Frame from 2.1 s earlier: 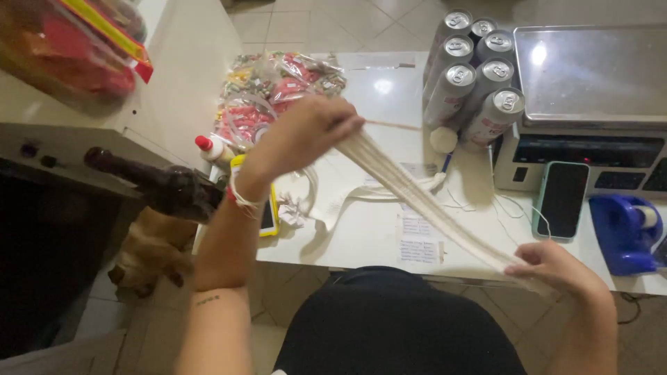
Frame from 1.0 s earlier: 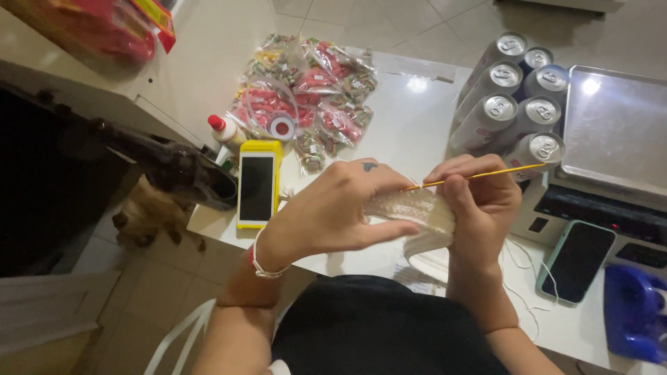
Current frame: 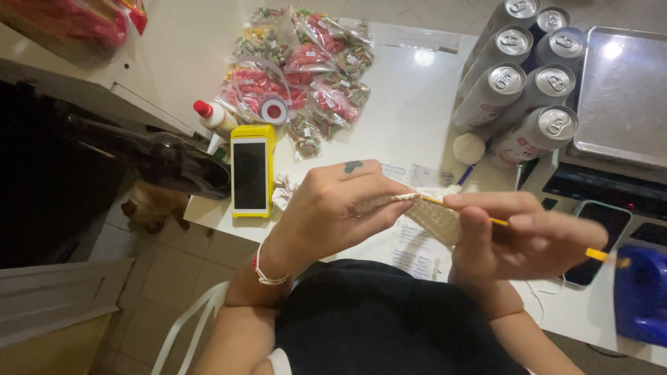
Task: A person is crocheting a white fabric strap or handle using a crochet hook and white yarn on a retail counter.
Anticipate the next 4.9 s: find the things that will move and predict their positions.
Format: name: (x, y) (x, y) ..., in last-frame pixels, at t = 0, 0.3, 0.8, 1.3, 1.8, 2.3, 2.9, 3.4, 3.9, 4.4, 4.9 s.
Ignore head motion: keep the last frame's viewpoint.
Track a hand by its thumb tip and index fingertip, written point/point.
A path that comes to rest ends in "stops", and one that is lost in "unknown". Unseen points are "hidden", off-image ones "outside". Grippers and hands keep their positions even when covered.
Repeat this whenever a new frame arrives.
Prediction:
gold crochet hook: (513, 225) (445, 212) (492, 191) (466, 190) (441, 215) (493, 201) (498, 196) (476, 190) (497, 239) (454, 221) (498, 199)
white crocheted strap: (432, 219) (421, 202) (423, 215) (423, 219) (419, 220) (426, 238) (405, 250) (410, 231) (420, 224) (425, 222) (420, 234)
left hand: (408, 205)/(411, 192) (416, 201)/(413, 192) (408, 210)/(411, 197) (413, 214)/(418, 198) (417, 207)/(425, 185) (420, 235)/(417, 221) (407, 246)/(411, 237) (413, 224)/(413, 212) (412, 215)/(408, 202) (418, 226)/(416, 212) (409, 228)/(409, 215)
right hand: (473, 204)/(530, 223) (427, 214)/(454, 231) (487, 198)/(499, 191) (470, 187)/(488, 190) (434, 225)/(458, 247) (490, 209)/(505, 197) (495, 202)/(511, 192) (468, 184)/(493, 185) (477, 225)/(523, 243) (459, 237)/(490, 237) (500, 197)/(511, 192)

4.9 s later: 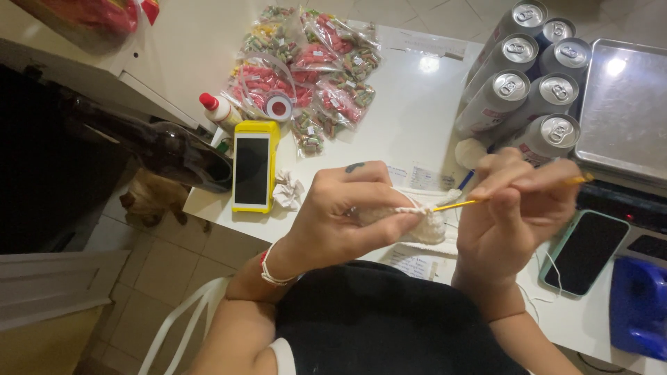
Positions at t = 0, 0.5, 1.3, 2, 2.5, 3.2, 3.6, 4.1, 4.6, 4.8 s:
gold crochet hook: (505, 195) (461, 232) (495, 216) (464, 183) (455, 178) (457, 162) (440, 162) (437, 174) (452, 162) (452, 162)
white crocheted strap: (425, 227) (429, 216) (428, 239) (406, 244) (415, 227) (415, 224) (422, 221) (424, 226) (431, 212) (435, 211)
left hand: (415, 220)/(416, 208) (415, 199)/(412, 187) (420, 234)/(414, 223) (409, 236)/(412, 231) (418, 201)/(415, 199) (406, 202)/(410, 187) (392, 224)/(386, 206) (400, 234)/(364, 220) (401, 205)/(406, 195) (404, 205)/(409, 195)
right hand: (508, 192)/(518, 189) (477, 240)/(509, 260) (492, 220)/(513, 213) (466, 169)/(477, 170) (457, 173)/(469, 179) (438, 170)/(428, 175) (414, 176)/(409, 185) (424, 179)/(420, 187) (438, 166)/(437, 170) (447, 159)/(449, 164)

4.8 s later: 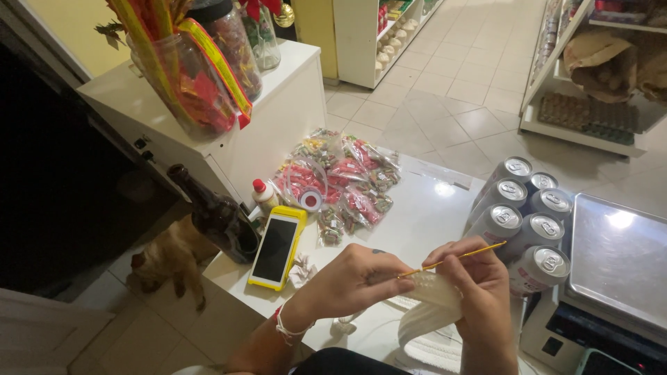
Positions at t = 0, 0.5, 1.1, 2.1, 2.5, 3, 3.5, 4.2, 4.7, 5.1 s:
gold crochet hook: (451, 260) (456, 264) (457, 264) (510, 283) (454, 305) (494, 290) (487, 278) (449, 294) (495, 290) (501, 289)
white crocheted strap: (436, 298) (440, 303) (441, 305) (442, 294) (427, 298) (437, 301) (437, 301) (434, 304) (441, 317) (424, 326)
left hand: (411, 286)/(416, 281) (414, 292)/(419, 286) (415, 296)/(420, 289) (431, 280)/(430, 268) (429, 268)/(421, 265) (430, 286)/(429, 277) (427, 287)/(429, 281) (430, 280)/(436, 263) (434, 305)/(436, 297) (428, 318)/(427, 320)
right hand: (447, 257)/(449, 262) (455, 259)/(458, 261) (455, 262)/(457, 261) (498, 272)/(525, 280) (448, 302)/(449, 310) (494, 291)/(510, 293) (495, 276)/(499, 278) (453, 308)/(466, 322) (502, 290)/(511, 290) (503, 288)/(514, 287)

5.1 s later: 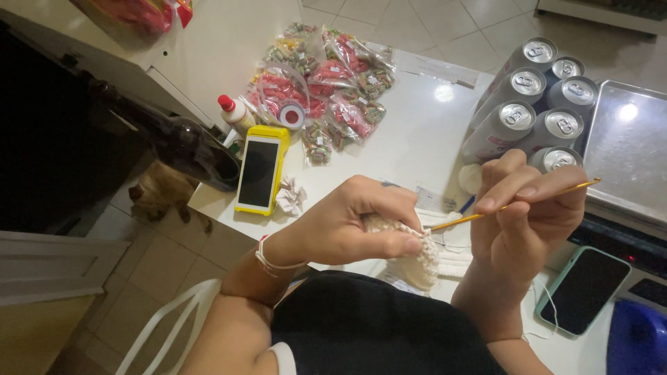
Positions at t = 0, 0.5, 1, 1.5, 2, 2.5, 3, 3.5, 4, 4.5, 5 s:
gold crochet hook: (511, 206) (475, 187) (515, 206) (471, 250) (461, 209) (512, 208) (472, 222) (477, 225) (505, 218) (452, 192) (476, 189)
white crocheted strap: (415, 254) (423, 240) (423, 229) (418, 223) (430, 224) (428, 230) (432, 226) (435, 239) (410, 265) (423, 240) (429, 227)
left hand: (420, 245)/(419, 246) (418, 234)/(413, 232) (423, 215)/(422, 207) (412, 196)/(403, 198) (423, 216)/(432, 189) (418, 219)/(419, 208) (424, 200)/(421, 186) (425, 229)/(442, 199) (414, 259)/(412, 257) (416, 233)/(415, 230) (406, 221)/(408, 210)
right hand: (515, 206)/(528, 202) (481, 176)/(487, 181) (513, 200)/(530, 203) (463, 250)/(494, 264) (473, 217)/(496, 220) (520, 204)/(531, 205) (500, 227)/(523, 239) (492, 237)/(516, 237) (510, 217)/(524, 212) (463, 181)/(466, 184) (486, 181)/(483, 188)

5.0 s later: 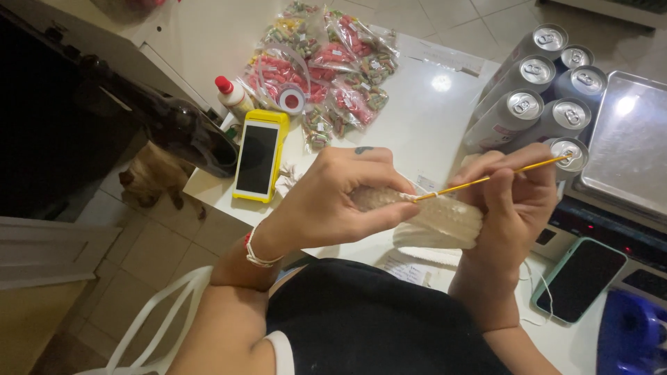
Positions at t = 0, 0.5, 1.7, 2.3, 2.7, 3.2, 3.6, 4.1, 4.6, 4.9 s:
gold crochet hook: (490, 178) (526, 204) (515, 197) (450, 217) (484, 209) (508, 207) (479, 183) (503, 188) (491, 231) (432, 218)
white crocheted strap: (440, 217) (449, 219) (424, 226) (421, 217) (438, 230) (413, 248) (408, 237) (428, 213) (424, 211) (417, 211)
left hand: (416, 211)/(419, 199) (421, 204)/(425, 194) (419, 209)/(421, 205) (425, 178)/(411, 182) (428, 214)/(443, 190) (415, 237)/(413, 235) (416, 226)/(410, 227) (424, 204)/(421, 194) (416, 197)/(411, 191) (422, 188)/(408, 184)
right hand: (503, 170)/(497, 177) (535, 191)/(547, 200) (526, 189)/(537, 193) (456, 228)/(462, 248) (496, 217)/(510, 209) (513, 205)/(525, 204) (488, 172)/(494, 178) (511, 183)/(523, 187) (485, 218)/(515, 235) (441, 227)/(438, 242)

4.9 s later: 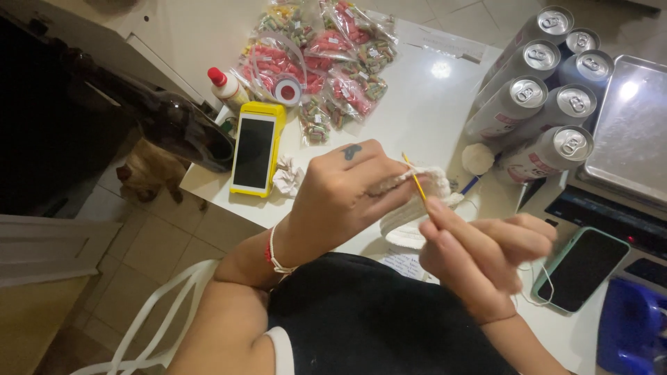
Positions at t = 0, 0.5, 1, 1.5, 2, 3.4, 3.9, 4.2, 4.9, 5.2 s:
gold crochet hook: (432, 214) (506, 195) (475, 181) (444, 205) (515, 188) (520, 207) (439, 237) (443, 181) (494, 170) (473, 195)
white crocheted strap: (417, 206) (433, 205) (437, 208) (425, 198) (426, 227) (428, 204) (427, 191) (429, 197) (446, 204) (441, 197)
left hand: (421, 182)/(407, 178) (420, 205)/(425, 183) (427, 205)/(427, 193) (425, 165)/(415, 170) (425, 216)/(422, 215) (425, 194)/(416, 184) (424, 169)/(405, 169) (429, 191)/(429, 173) (427, 193)/(434, 184) (432, 177)/(418, 171)
right hand: (441, 222)/(438, 238) (506, 195)/(524, 195) (488, 174)/(498, 181) (441, 207)/(446, 224) (523, 187)/(535, 184) (512, 193)/(541, 205) (436, 238)/(452, 253) (454, 199)/(467, 202) (509, 160)/(517, 168) (508, 192)/(535, 220)

